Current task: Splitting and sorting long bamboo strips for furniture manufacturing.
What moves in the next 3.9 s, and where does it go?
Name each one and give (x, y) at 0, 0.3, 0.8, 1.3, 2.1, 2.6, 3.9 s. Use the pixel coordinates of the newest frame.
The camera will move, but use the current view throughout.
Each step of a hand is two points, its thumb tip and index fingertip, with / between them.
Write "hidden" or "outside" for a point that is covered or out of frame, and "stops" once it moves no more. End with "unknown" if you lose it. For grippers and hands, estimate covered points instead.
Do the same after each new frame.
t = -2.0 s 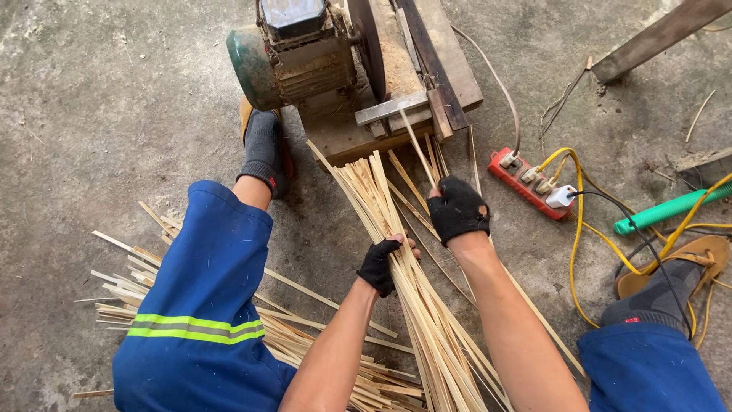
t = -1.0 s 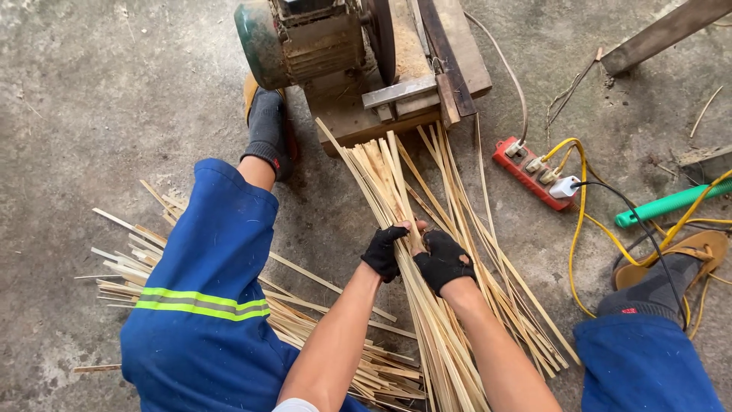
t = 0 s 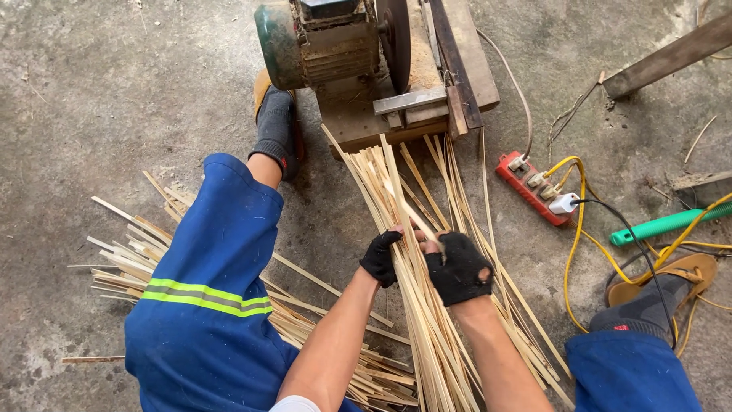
thin bamboo strip: (438, 244) (471, 221) (462, 207) (440, 196) hidden hidden hidden
thin bamboo strip: hidden hidden (414, 230) (413, 227) (424, 252) (421, 250) (488, 208)
right hand: (431, 241)/(435, 238) (468, 224)/(468, 224) (454, 194)/(454, 195) (432, 175)/(432, 191) (422, 250)/(428, 253) (417, 256)/(422, 254) (440, 149)/(443, 157)

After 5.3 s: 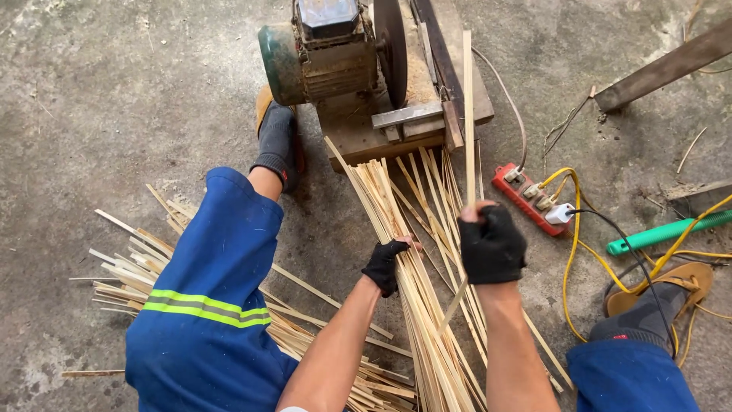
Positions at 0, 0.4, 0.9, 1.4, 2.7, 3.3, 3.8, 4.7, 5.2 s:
thin bamboo strip: (471, 208) (574, 173) (454, 217) (475, 223) (442, 210) hidden hidden hidden hidden
thin bamboo strip: hidden hidden hidden hidden hidden (424, 265) (458, 219) (478, 232) hidden
right hand: (467, 208)/(466, 217) (573, 177)/(561, 162) (449, 206)/(453, 206) (440, 178)/(444, 178) (430, 187)/(432, 194) (424, 268)/(430, 263) (453, 206)/(453, 203) (444, 194)/(444, 200) (443, 245)/(446, 245)

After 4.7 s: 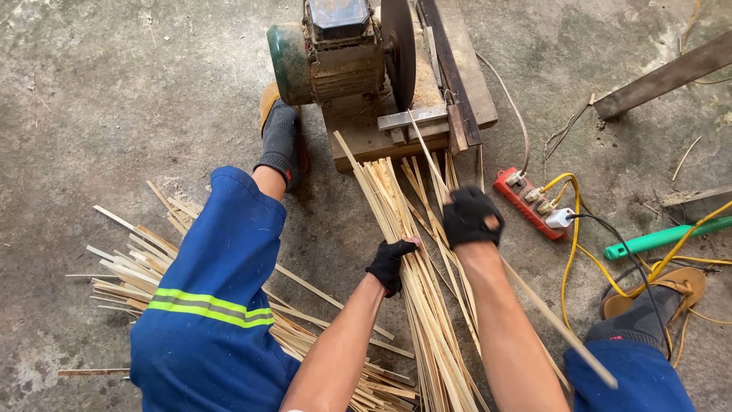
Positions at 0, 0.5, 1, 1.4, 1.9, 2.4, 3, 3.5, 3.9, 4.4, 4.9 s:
thin bamboo strip: hidden (455, 244) (444, 218) (445, 208) hidden hidden hidden hidden hidden hidden hidden
thin bamboo strip: hidden hidden hidden hidden (432, 266) (462, 230) (436, 220) hidden hidden hidden hidden
thin bamboo strip: hidden hidden hidden hidden hidden hidden hidden (429, 267) (425, 264) (476, 245) (480, 242)
right hand: (450, 200)/(449, 205) (447, 250)/(449, 250) (436, 209)/(441, 211) (437, 189)/(439, 197) (427, 275)/(433, 273) (458, 219)/(457, 224) (428, 196)/(428, 206) (428, 271)/(431, 266) (426, 271)/(431, 276) (449, 199)/(451, 200) (439, 181)/(440, 187)

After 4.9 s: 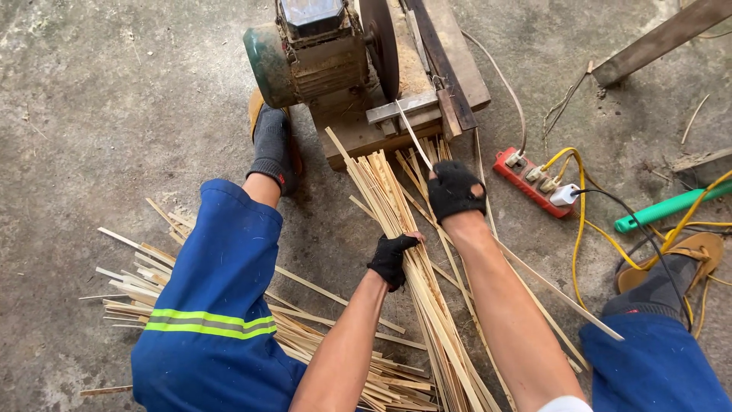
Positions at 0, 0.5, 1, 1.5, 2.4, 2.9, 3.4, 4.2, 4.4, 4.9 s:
bundle of bamboo strips: (419, 268) (418, 273) (415, 272) (417, 269) (414, 270) (410, 275) (408, 280) (419, 269) stops
pile of bamboo strips: (453, 254) (453, 254) (453, 254) (453, 254) (453, 254) (453, 254) (503, 268) (491, 264) (499, 278) (499, 278)
thin bamboo strip: (486, 231) (522, 297) (522, 297) hidden hidden hidden hidden hidden hidden hidden
thin bamboo strip: hidden (442, 254) (446, 206) (437, 203) (451, 197) hidden hidden hidden hidden hidden
thin bamboo strip: hidden hidden hidden (415, 231) (411, 233) (405, 238) (412, 238) (422, 238) (432, 260) (462, 213)
left hand: (418, 236)/(420, 237) (420, 240)/(419, 233) (416, 238)/(413, 233) (416, 239)/(412, 234) (413, 241)/(408, 233) (404, 245)/(402, 237) (403, 249)/(403, 246) (417, 240)/(414, 232) stops
right hand: (436, 172)/(439, 178) (433, 263)/(437, 267) (437, 192)/(440, 193) (428, 191)/(431, 194) (442, 175)/(440, 190) (437, 272)/(442, 267) (483, 249)/(488, 246) (479, 239)/(491, 228) (430, 267)/(434, 263) (455, 199)/(457, 200)

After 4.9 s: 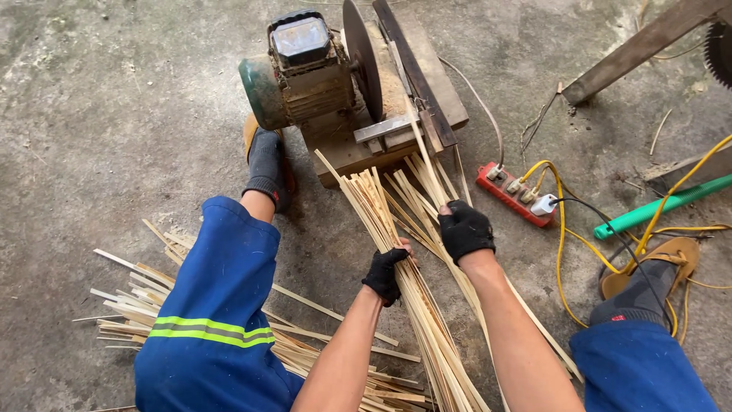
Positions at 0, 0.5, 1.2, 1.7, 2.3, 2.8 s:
thin bamboo strip: (451, 220) (431, 206) hidden hidden hidden hidden
thin bamboo strip: hidden hidden hidden (444, 222) (430, 211) hidden
right hand: (444, 206)/(446, 208) (427, 193)/(428, 200) (450, 268)/(453, 264) (437, 212)/(438, 213) (422, 193)/(423, 204) (432, 260)/(439, 251)

